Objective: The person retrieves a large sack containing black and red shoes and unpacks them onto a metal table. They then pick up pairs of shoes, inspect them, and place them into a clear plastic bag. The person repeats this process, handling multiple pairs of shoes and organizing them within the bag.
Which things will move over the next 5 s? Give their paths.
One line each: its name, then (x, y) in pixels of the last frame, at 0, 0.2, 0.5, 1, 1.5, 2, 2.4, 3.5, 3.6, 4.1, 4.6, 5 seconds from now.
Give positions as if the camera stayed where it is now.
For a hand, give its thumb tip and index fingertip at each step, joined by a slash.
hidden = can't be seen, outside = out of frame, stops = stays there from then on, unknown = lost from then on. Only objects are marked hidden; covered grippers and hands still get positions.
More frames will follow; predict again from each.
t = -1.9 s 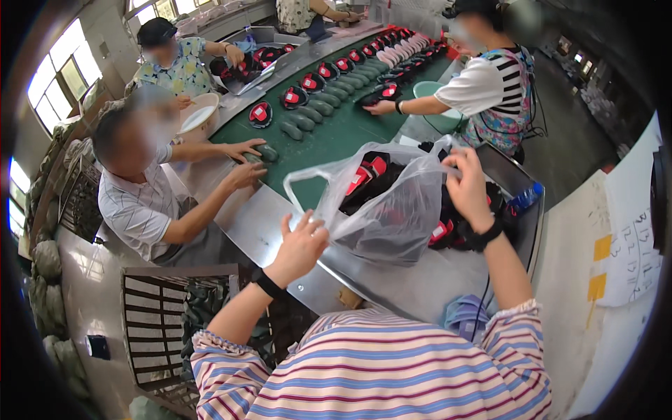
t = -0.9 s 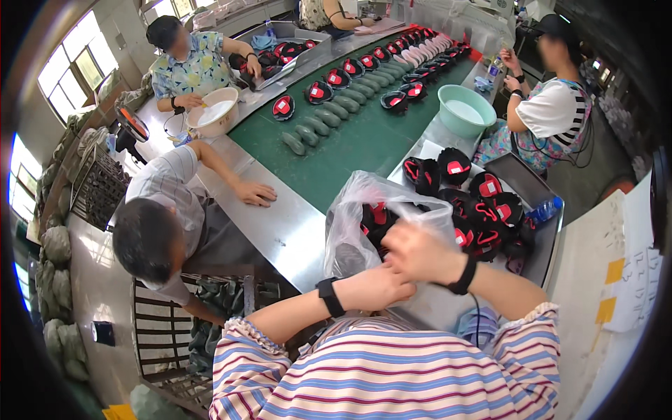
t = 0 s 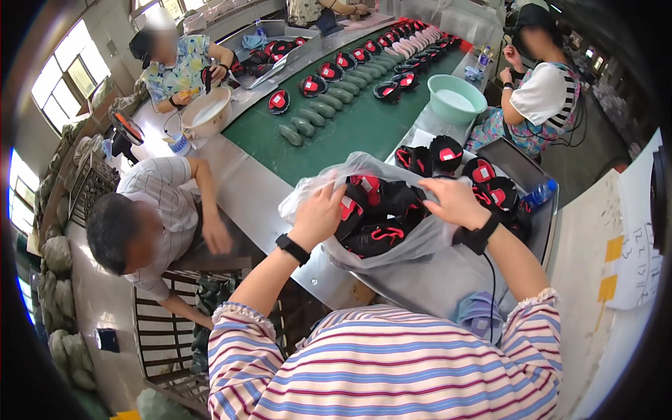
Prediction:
clear plastic bag: (370, 212) (366, 207) (383, 222) (372, 253) (373, 236) (389, 253) stops
black and red shoe upper: hidden hidden hidden (349, 247) (362, 218) (373, 239) (333, 202) (348, 169) (366, 174) (339, 160) (254, 101) (268, 84)
black and red shoe upper: hidden hidden hidden hidden hidden hidden (394, 231) (413, 208) (400, 201) (447, 186) (439, 184) (439, 184)
left hand: (339, 209)/(340, 184) (330, 186)/(331, 163) (325, 214)/(330, 208) (311, 226)/(317, 215) (372, 251)/(350, 217) (384, 264)/(359, 236) (306, 207)/(319, 179) (330, 191)/(341, 184) (344, 200)/(356, 190) (321, 175)/(327, 166) (258, 111)/(246, 120) (369, 295)/(373, 245)
right hand: (428, 207)/(423, 185) (399, 184)/(396, 166) (404, 173)/(402, 177) (441, 221)/(442, 200) (434, 252)/(425, 247) (422, 270)/(424, 258) (406, 271)/(392, 246) (417, 200)/(407, 187) (403, 197)/(401, 180) (453, 179)/(466, 172) (421, 225)/(417, 217) (406, 254)/(400, 233)

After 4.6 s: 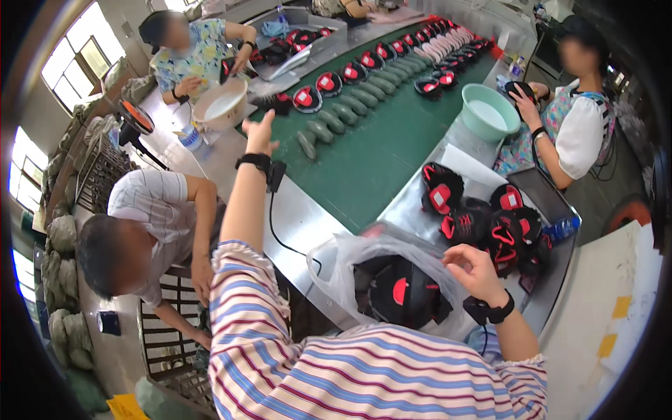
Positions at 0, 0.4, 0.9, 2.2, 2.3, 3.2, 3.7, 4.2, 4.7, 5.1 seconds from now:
clear plastic bag: (394, 281) (394, 281) (394, 281) (394, 281) (394, 281) (394, 281) (394, 281) (406, 272) (447, 279) (447, 279)
black and red shoe upper: (273, 103) (292, 88) (292, 88) (292, 88) (292, 88) (292, 88) hidden hidden hidden hidden
bunch of black and red shoe uppers: (399, 289) (408, 295) (426, 245) (432, 213) (423, 233) (267, 115) (267, 115) (267, 115) hidden hidden
black and red shoe upper: hidden hidden hidden hidden hidden hidden hidden hidden (409, 268) (439, 256)
black and red shoe upper: hidden hidden hidden hidden hidden hidden (424, 274) (402, 276) (450, 272) (458, 251)
left hand: (277, 113)/(263, 121) (386, 329)/(396, 278) (409, 259)/(404, 234) (401, 227)/(401, 205) (415, 236)/(405, 219) (393, 308)/(404, 295) (391, 282)/(398, 248) (384, 217)/(380, 214) (399, 284)/(404, 258) (431, 267)/(437, 243)
right hand: (451, 267)/(448, 257) (430, 292)/(427, 269) (451, 233)/(457, 218) (467, 230)/(462, 217) (443, 243)/(463, 214) (428, 316)/(425, 288) (442, 292)/(442, 246) (421, 295)/(404, 279) (464, 281)/(463, 255) (478, 246)/(477, 229)

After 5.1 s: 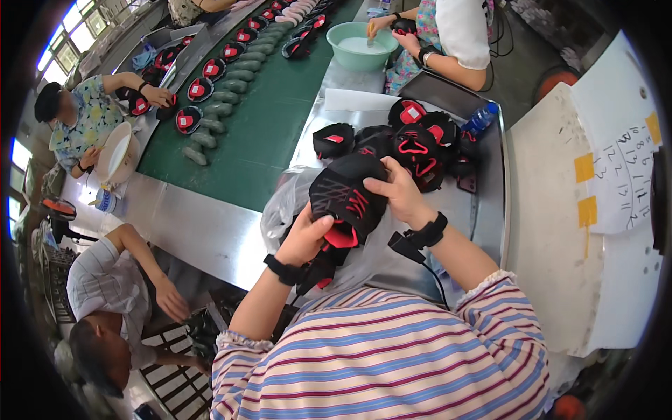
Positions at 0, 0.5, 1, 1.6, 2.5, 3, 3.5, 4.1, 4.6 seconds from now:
clear plastic bag: (320, 236) (320, 236) (320, 236) (296, 220) (329, 223) (317, 211) (328, 213) (332, 236) (332, 236)
black and red shoe upper: (336, 205) (317, 214) (227, 189) (237, 241) (263, 198) hidden hidden (241, 164) hidden
black and red shoe upper: (355, 191) (386, 218) (456, 167) (447, 164) hidden hidden hidden hidden hidden
black and red shoe upper: hidden hidden hidden hidden (347, 141) (368, 156) (368, 156) hidden hidden
bunch of black and red shoe uppers: hidden hidden hidden hidden hidden (313, 222) (338, 215) (350, 156) (310, 164)
left hand: (326, 220)/(332, 193) (293, 215)/(295, 190) (206, 190)/(210, 175) (259, 239)/(260, 221) (303, 205)/(288, 193) (275, 179)/(273, 183) (274, 181)/(272, 187) (255, 169)/(251, 161) (279, 182)/(270, 174)
right hand: (372, 177)/(367, 162) (417, 186)/(388, 165) (456, 136)/(455, 114) (312, 214)/(295, 182) (366, 137)/(361, 127) (322, 212)/(308, 209) (329, 207)/(325, 197) (387, 150)/(373, 143) (352, 132)/(338, 129)

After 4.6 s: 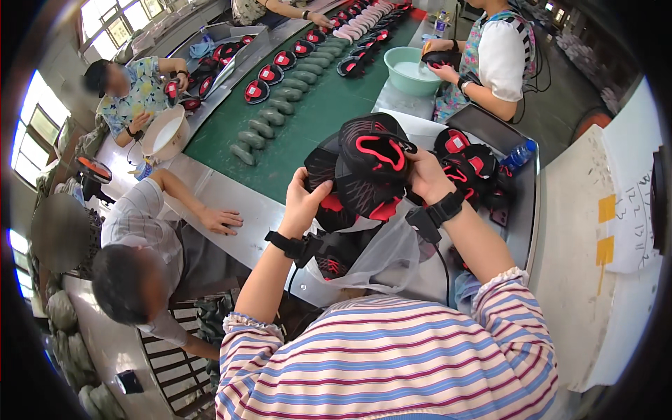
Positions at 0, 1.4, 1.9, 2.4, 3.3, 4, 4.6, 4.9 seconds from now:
clear plastic bag: (362, 252) (362, 252) (362, 252) (362, 252) (371, 233) (381, 241) (380, 227) (376, 235)
bunch of black and red shoe uppers: (360, 168) (333, 146) (255, 144) (189, 121) (211, 120) stops
bunch of black and red shoe uppers: hidden (354, 254) (354, 254) (354, 254) (354, 254) (379, 258) (359, 273) (428, 220)
left hand: (328, 181)/(320, 173) (298, 144)/(303, 143) (243, 144)/(246, 145) (216, 127)/(208, 122) (339, 273)/(327, 234) (354, 264)/(346, 240) (319, 200)/(332, 203) (347, 286)/(350, 262)
right hand: (400, 147)/(388, 142) (368, 122)/(360, 121) (339, 189)/(329, 170) (383, 255)/(376, 242) (396, 230)/(387, 210) (396, 270)/(390, 240) (377, 281)/(368, 247) (445, 235)/(452, 194)

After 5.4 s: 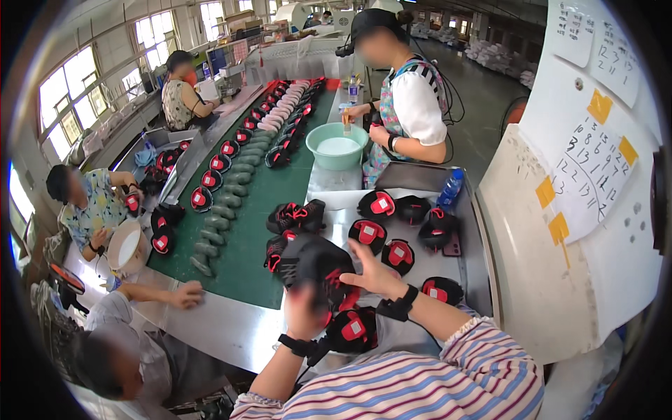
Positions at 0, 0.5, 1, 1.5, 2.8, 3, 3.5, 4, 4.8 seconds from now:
clear plastic bag: (352, 320) (352, 320) (352, 320) (352, 320) (352, 320) (325, 302) (334, 303) (334, 303) (342, 312)
bunch of black and red shoe uppers: (318, 273) (310, 258) (312, 274) (330, 260) hidden hidden hidden hidden hidden
left hand: (306, 283)/(302, 265) (272, 271)/(293, 259) (288, 285)/(304, 272) (291, 258)/(298, 252) (323, 323)/(315, 300) (318, 330)/(305, 311) (309, 314)/(304, 301) (315, 318)/(303, 308) (293, 304)/(302, 300)
right hand: (338, 276)/(349, 237) (348, 257)/(341, 233) (337, 293)/(330, 276) (362, 255)/(347, 234) (329, 282)/(317, 269) (329, 275)/(316, 272) (337, 308)/(313, 292) (336, 286)/(322, 279) (348, 304)/(339, 294)

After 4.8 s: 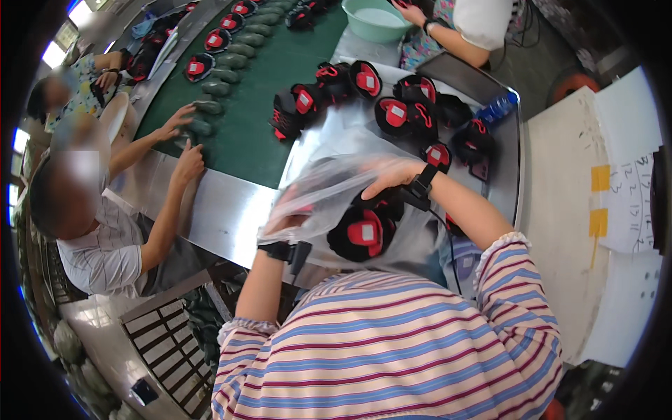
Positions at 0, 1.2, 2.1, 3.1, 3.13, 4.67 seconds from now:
clear plastic bag: (352, 205) (345, 197) (352, 202) (346, 203) (346, 203) (375, 196)
black and red shoe upper: (346, 189) (462, 148) (454, 165) hidden hidden hidden
black and red shoe upper: hidden (353, 212) (358, 213) (327, 187) (324, 185) (161, 90)
black and red shoe upper: hidden (365, 183) (373, 200) (444, 190) (448, 185) (454, 163)
left hand: (296, 186)/(307, 183) (326, 233)/(339, 214) (335, 229)/(339, 221) (311, 199)/(317, 180) (306, 198)/(313, 178) (346, 209)/(348, 183)
right hand: (365, 200)/(355, 184) (478, 150)/(476, 145) (355, 240)/(357, 208) (428, 198)/(392, 184) (440, 191)/(400, 179) (395, 190)/(396, 159)

